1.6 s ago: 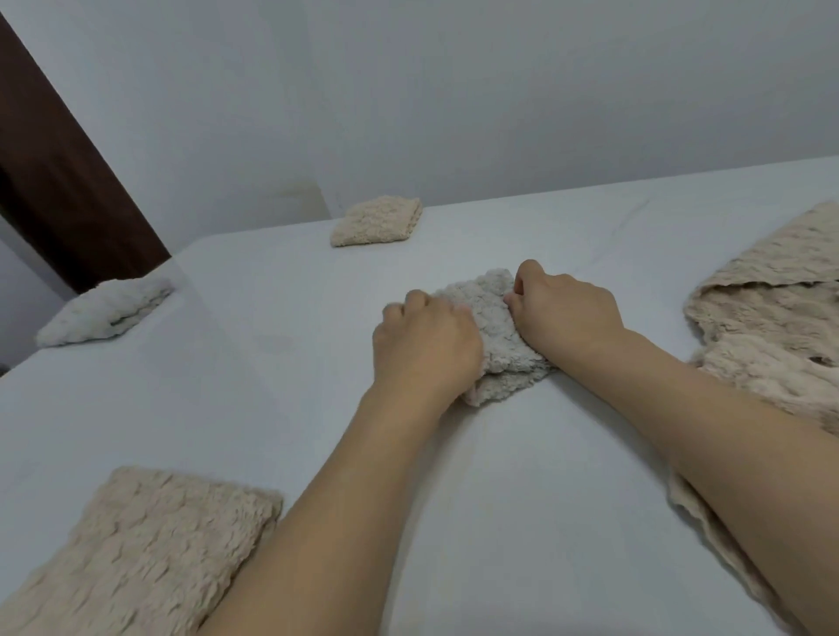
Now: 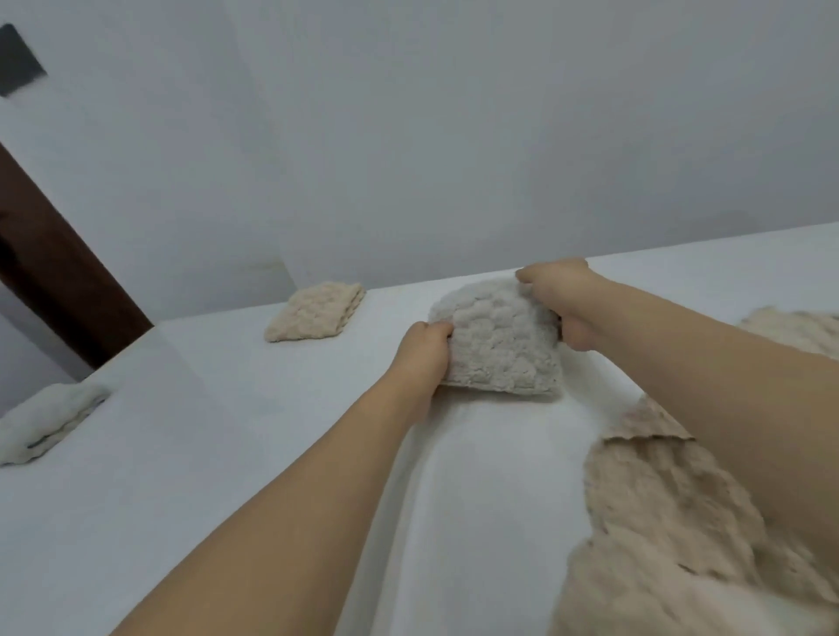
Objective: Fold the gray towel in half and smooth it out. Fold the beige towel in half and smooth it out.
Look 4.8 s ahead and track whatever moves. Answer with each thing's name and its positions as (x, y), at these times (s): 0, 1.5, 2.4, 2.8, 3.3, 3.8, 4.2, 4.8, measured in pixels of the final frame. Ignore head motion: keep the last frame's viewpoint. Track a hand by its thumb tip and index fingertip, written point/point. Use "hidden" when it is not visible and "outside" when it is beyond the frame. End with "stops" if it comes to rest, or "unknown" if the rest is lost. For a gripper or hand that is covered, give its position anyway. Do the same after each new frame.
gray textured towel: (498, 338) (624, 266) (633, 269) stops
beige textured towel: (695, 459) (695, 459) (597, 427) (390, 441) outside hidden outside (179, 331)
left hand: (449, 326)/(457, 337) (574, 268)/(570, 261) (480, 379)/(487, 372) (277, 296)/(294, 322) unknown
right hand: (523, 275)/(526, 278) (655, 242)/(665, 208) (570, 398)/(565, 349) (423, 400)/(440, 368) outside unknown

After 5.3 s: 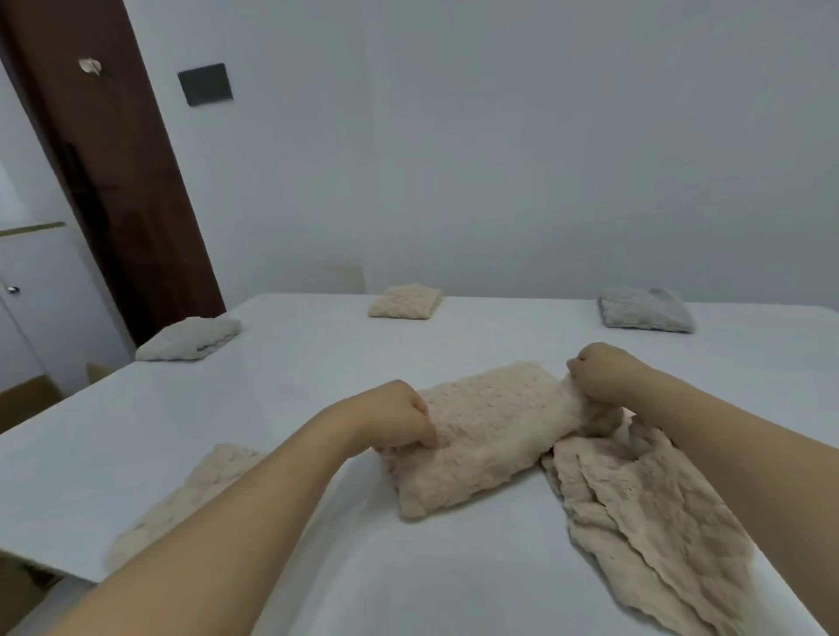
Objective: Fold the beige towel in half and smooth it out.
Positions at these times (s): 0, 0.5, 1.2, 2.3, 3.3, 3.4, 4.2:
beige textured towel: (492, 430) (474, 421) (473, 421) (463, 410) (472, 421) (479, 428) (486, 407)
left hand: (435, 441)/(424, 443) (392, 396)/(387, 393) (397, 388)/(395, 393) (509, 408)/(503, 384) (396, 417)/(419, 407) (408, 439)/(428, 426) (455, 364)/(440, 383)
right hand: (578, 356)/(576, 373) (530, 347)/(535, 360) (532, 352)/(535, 366) (519, 349)/(530, 354) (485, 364)/(497, 356) (480, 366)/(481, 361) (501, 317)/(491, 372)

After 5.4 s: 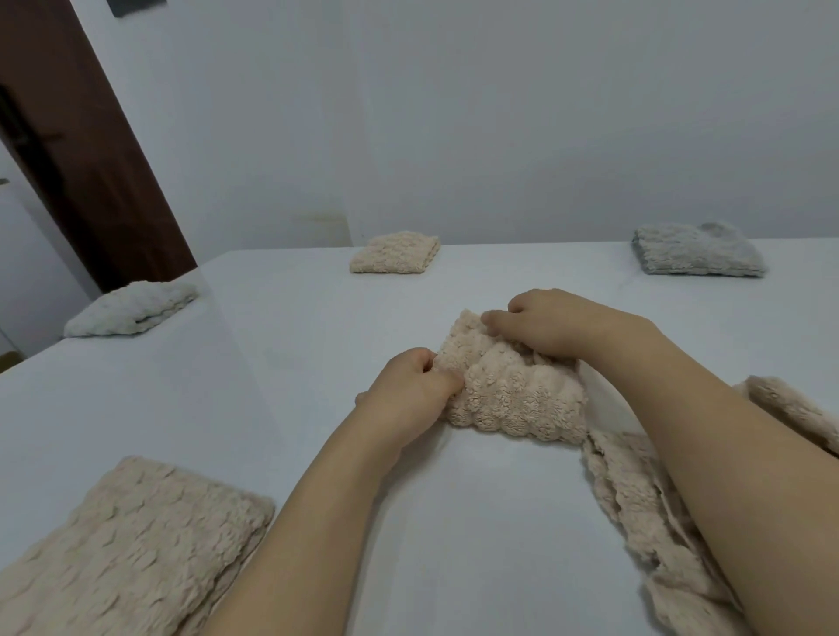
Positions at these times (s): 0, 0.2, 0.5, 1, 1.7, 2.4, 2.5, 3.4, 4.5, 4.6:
beige textured towel: (514, 384) (516, 393) (517, 402) (515, 408) (472, 343) (478, 356) stops
left hand: (467, 372)/(462, 377) (476, 380)/(464, 390) (474, 387)/(461, 396) (474, 385)/(453, 406) (409, 352)/(422, 360) (429, 330)/(429, 347) (435, 325)/(430, 343) (461, 351)/(447, 363) (459, 370)/(462, 318) (455, 373)/(464, 316)
right hand: (487, 312)/(517, 338) (476, 334)/(509, 345) (491, 345)/(510, 356) (464, 353)/(514, 362) (471, 283)/(469, 283) (478, 285)/(469, 299) (472, 289)/(465, 302) (477, 281)/(500, 308) (512, 323)/(515, 317) (515, 323)/(517, 319)

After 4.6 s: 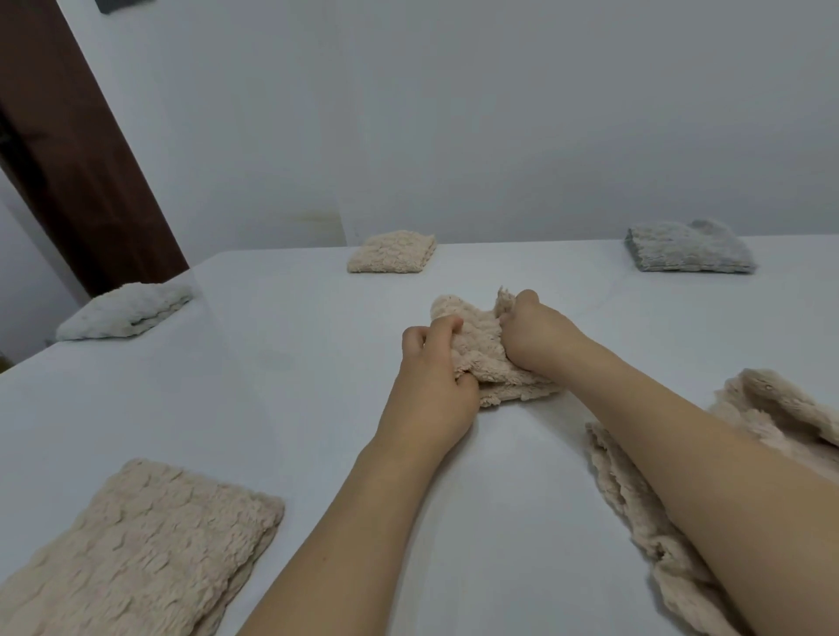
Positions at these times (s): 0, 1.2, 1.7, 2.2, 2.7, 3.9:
left hand: (459, 370)/(466, 314) (499, 364)/(498, 365) (458, 376)/(496, 372) (451, 338)/(433, 360) (447, 378)/(430, 340) (417, 337)/(423, 305)
right hand: (515, 320)/(517, 316) (524, 331)/(526, 335) (517, 323)/(520, 309) (510, 316)/(523, 287) (527, 332)/(522, 285) (525, 334)/(517, 282)

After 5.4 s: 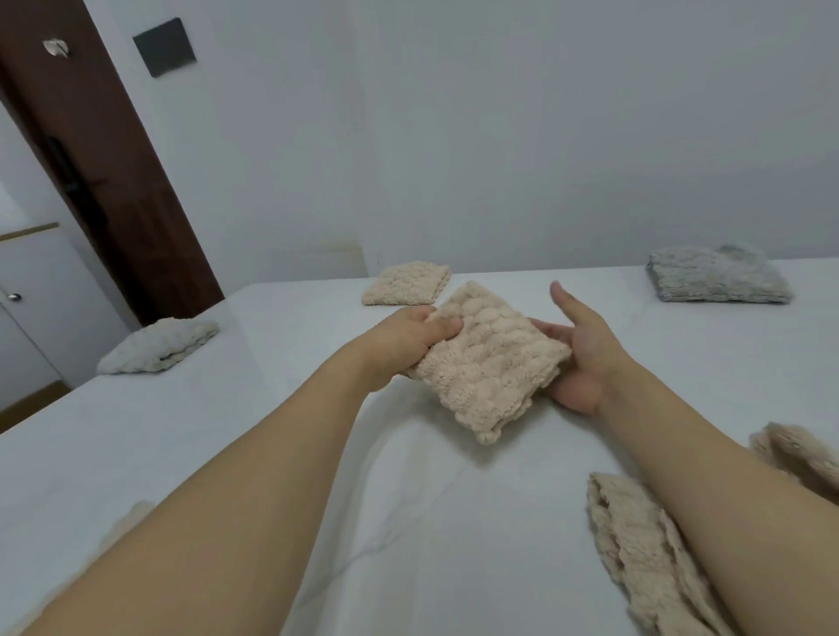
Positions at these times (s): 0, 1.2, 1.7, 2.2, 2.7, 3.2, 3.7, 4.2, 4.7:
beige textured towel: (488, 359) (487, 369) (592, 274) outside outside outside outside stops
beige textured towel: (662, 557) (662, 557) (662, 557) (662, 557) (662, 557) (662, 557) (662, 557) (662, 557) (596, 567)
left hand: (462, 320)/(461, 330) (450, 327)/(448, 352) (518, 233)/(500, 269) (804, 353)/(779, 352) outside outside outside (695, 433)/(677, 413) (537, 429)/(532, 427)
right hand: (542, 284)/(505, 325) (522, 315)/(518, 336) (580, 194)/(560, 226) (814, 323)/outside outside outside outside (818, 397)/(763, 394) (670, 394)/(673, 412)

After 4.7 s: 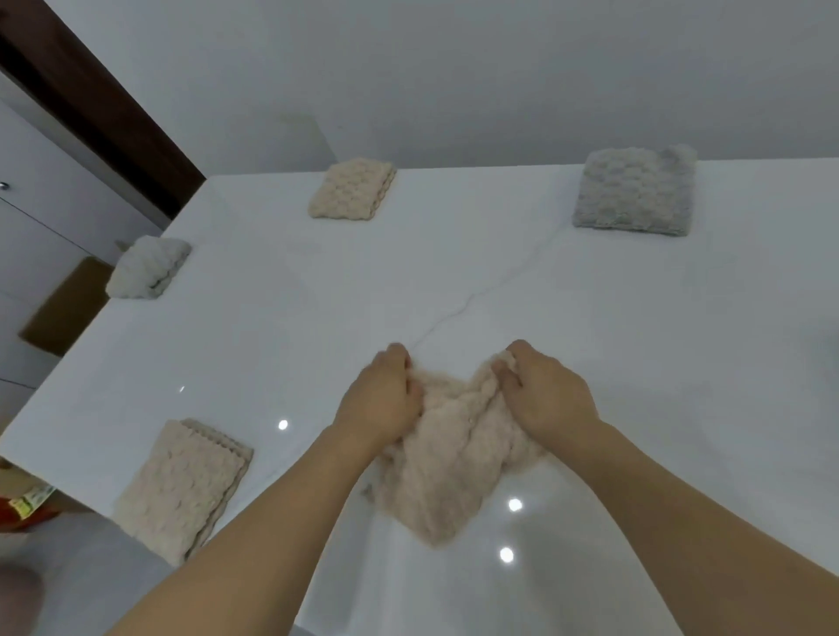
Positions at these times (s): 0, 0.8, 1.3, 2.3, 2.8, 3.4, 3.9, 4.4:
beige textured towel: (450, 446) (428, 453) (432, 438) (421, 423) (395, 379) (407, 340) (436, 474) (436, 393)
left hand: (406, 381)/(406, 376) (408, 392)/(411, 394) (399, 371)/(421, 368) (349, 351)/(367, 363) (293, 254)/(287, 287) (276, 240)/(292, 212) (384, 493)/(376, 509) (362, 354)/(364, 353)
right hand: (501, 359)/(507, 365) (496, 367)/(506, 390) (495, 353)/(499, 373) (527, 323)/(513, 313) (540, 280)/(541, 300) (546, 275)/(543, 266) (558, 394)/(553, 407) (545, 333)/(552, 324)

